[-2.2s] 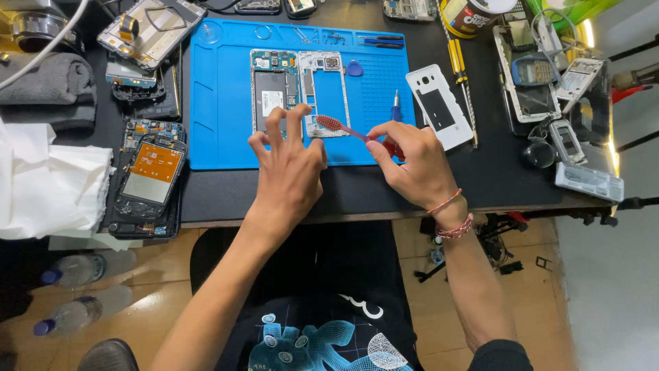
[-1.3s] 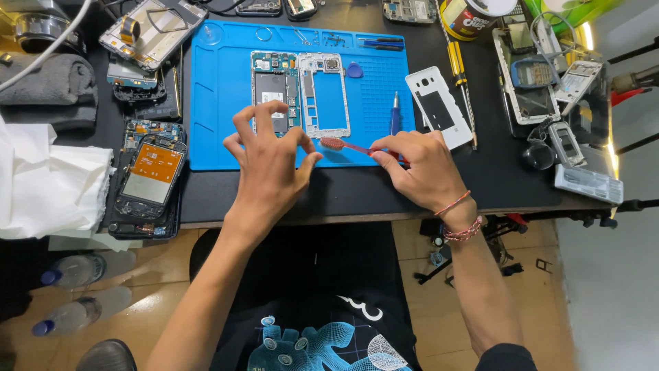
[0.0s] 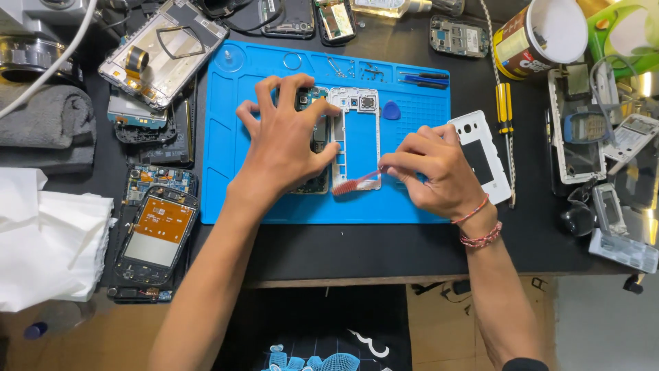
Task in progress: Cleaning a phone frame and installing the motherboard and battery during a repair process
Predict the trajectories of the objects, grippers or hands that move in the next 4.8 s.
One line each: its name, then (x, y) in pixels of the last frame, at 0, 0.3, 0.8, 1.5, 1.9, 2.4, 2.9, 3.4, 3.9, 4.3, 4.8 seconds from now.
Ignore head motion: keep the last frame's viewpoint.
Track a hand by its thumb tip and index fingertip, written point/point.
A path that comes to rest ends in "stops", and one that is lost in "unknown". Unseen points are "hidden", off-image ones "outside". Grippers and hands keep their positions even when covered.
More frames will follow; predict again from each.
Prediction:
red toothbrush: (381, 172) (402, 159) (409, 169) (415, 160) (413, 164) (398, 165) (416, 159) (410, 169) (416, 165) (414, 164) (497, 141)
left hand: (335, 147)/(334, 118) (342, 151)/(342, 111) (347, 186)/(353, 121) (336, 178)/(354, 118) (338, 177)/(355, 108) (340, 179)/(354, 111) (340, 178)/(354, 115) (338, 186)/(353, 117) (338, 187)/(352, 121) (339, 187)/(350, 127) (353, 190)/(355, 168)
right hand: (391, 166)/(380, 171) (409, 152)/(401, 149) (415, 165)/(420, 167) (423, 154)/(430, 158) (422, 156)/(428, 159) (407, 157)/(411, 162) (423, 151)/(430, 156) (414, 161)/(421, 166) (421, 155)/(429, 161) (423, 155)/(427, 161) (463, 155)/(445, 156)

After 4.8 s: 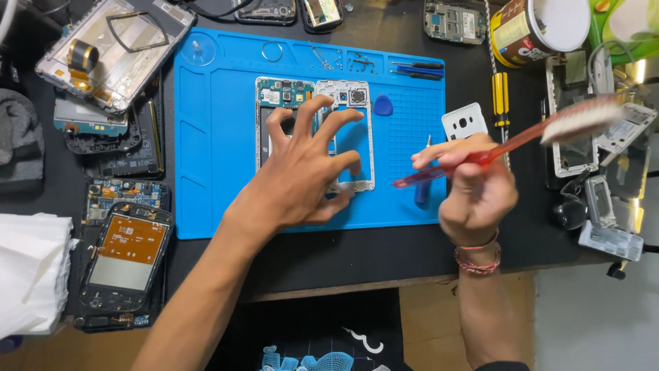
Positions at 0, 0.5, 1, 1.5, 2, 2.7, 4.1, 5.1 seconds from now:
red toothbrush: (505, 148) (506, 194) (459, 192) (483, 202) (492, 209) (473, 185) (406, 124) (406, 124)
left hand: (345, 195)/(347, 172) (345, 192)/(340, 181) (343, 193)/(341, 186) (343, 192)/(342, 185) (346, 191)/(344, 181) (346, 189)/(344, 182) (350, 193)/(340, 181) (359, 196)/(363, 177)
right hand: (468, 165)/(445, 162) (455, 188)/(446, 179) (417, 191)/(404, 185) (437, 199)/(422, 185) (449, 201)/(428, 187) (426, 184)/(402, 176) (427, 148)/(441, 130) (443, 191)/(435, 159)

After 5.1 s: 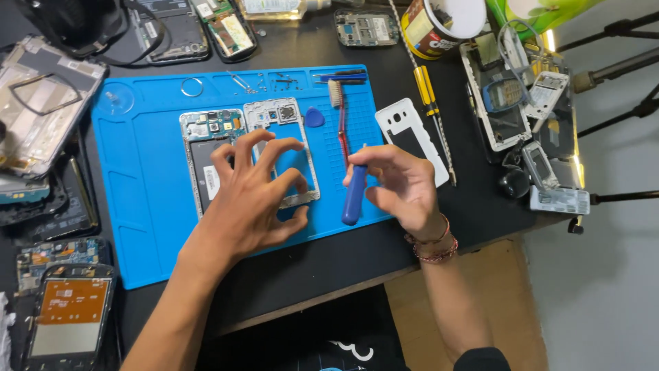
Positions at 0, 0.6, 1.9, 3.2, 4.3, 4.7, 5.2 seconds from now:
blue-handled screwdriver: (356, 190) (343, 189) (326, 183) (327, 179) (375, 150) stops
left hand: (300, 209)/(298, 191) (292, 211)/(278, 186) (293, 203)/(284, 195) (289, 203)/(288, 201) (305, 214)/(302, 197) (301, 204)/(298, 195) (300, 201)/(291, 189)
right hand: (366, 190)/(354, 161) (319, 188)/(316, 180) (304, 192)/(310, 187) (300, 184)/(308, 190) (412, 166)/(379, 151) (330, 178)/(338, 146) (359, 157)/(341, 127)

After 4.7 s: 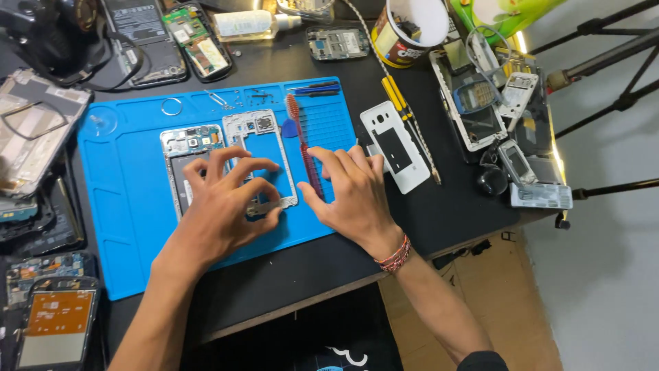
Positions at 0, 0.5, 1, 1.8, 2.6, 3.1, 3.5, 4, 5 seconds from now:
red toothbrush: (305, 147) (300, 139) (300, 166) (282, 182) (281, 173) (230, 96) (216, 76) (248, 105) (266, 115)
white phone mid-frame: (261, 163) (261, 163) (261, 163) (261, 163) (261, 163) (261, 163) (261, 163) (253, 162) (247, 173)
left hand: (276, 211)/(271, 202) (274, 208)/(265, 196) (264, 199)/(253, 197) (238, 216)/(235, 211) (265, 211)/(252, 209) (215, 174)/(217, 164) (218, 172)/(218, 161) (233, 177)/(235, 171) (237, 187)/(235, 189)
right hand: (302, 185)/(308, 154) (327, 163)/(307, 136) (297, 194)/(301, 180) (286, 200)/(294, 201) (301, 191)/(305, 193) (241, 115)/(252, 116) (230, 86)/(237, 91) (252, 119)/(255, 116) (279, 139)/(268, 116)

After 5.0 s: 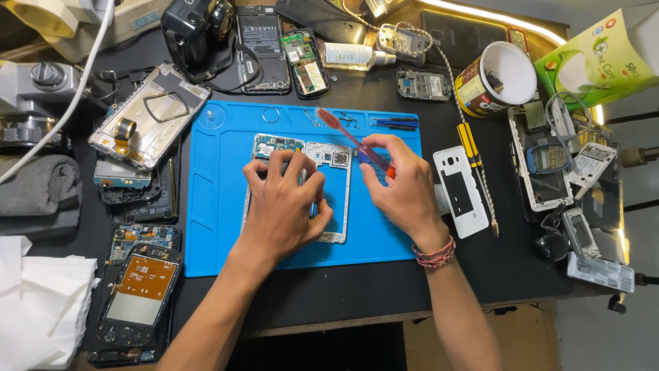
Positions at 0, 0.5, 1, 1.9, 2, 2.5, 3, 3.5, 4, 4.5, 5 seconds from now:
red toothbrush: (356, 142) (361, 151) (365, 150) (349, 150) (357, 151) (367, 153) (370, 153) (376, 154) (386, 155) stops
left hand: (316, 201)/(314, 202) (320, 210)/(324, 190) (312, 191)/(315, 159) (310, 182)/(306, 172) (311, 182)/(307, 172) (312, 181)/(307, 174) (312, 176)/(307, 173) stops
right hand: (365, 167)/(363, 145) (363, 166)/(365, 144) (372, 154)/(373, 148) (354, 153)/(353, 149) (363, 154)/(362, 150) (371, 158)/(370, 151) (375, 156)/(373, 151) (380, 156)/(378, 153) (390, 159)/(387, 153) stops

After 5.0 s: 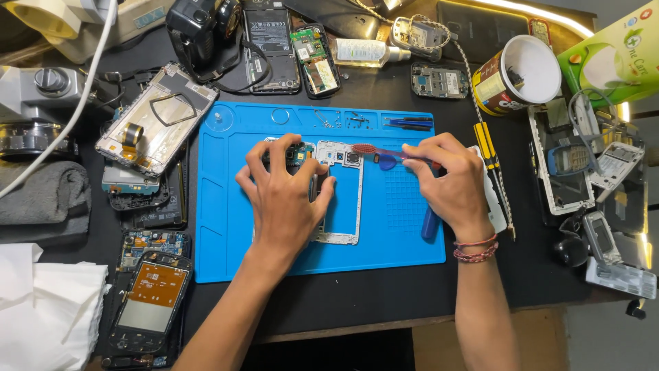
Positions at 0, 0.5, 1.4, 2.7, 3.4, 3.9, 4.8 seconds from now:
red toothbrush: (397, 155) (360, 160) (404, 141) (394, 157) (401, 167) (403, 167) (383, 148)
left hand: (323, 178)/(320, 177) (325, 179)/(320, 177) (324, 179)/(319, 177) (325, 179)/(326, 168) (324, 177)/(327, 168) (328, 180)/(329, 168) (330, 182)/(338, 168)
right hand: (403, 159)/(403, 151) (369, 162)/(368, 161) (412, 145)/(411, 142) (400, 155)/(399, 154) (406, 164)/(405, 164) (405, 163)/(405, 164) (394, 158)/(388, 152)

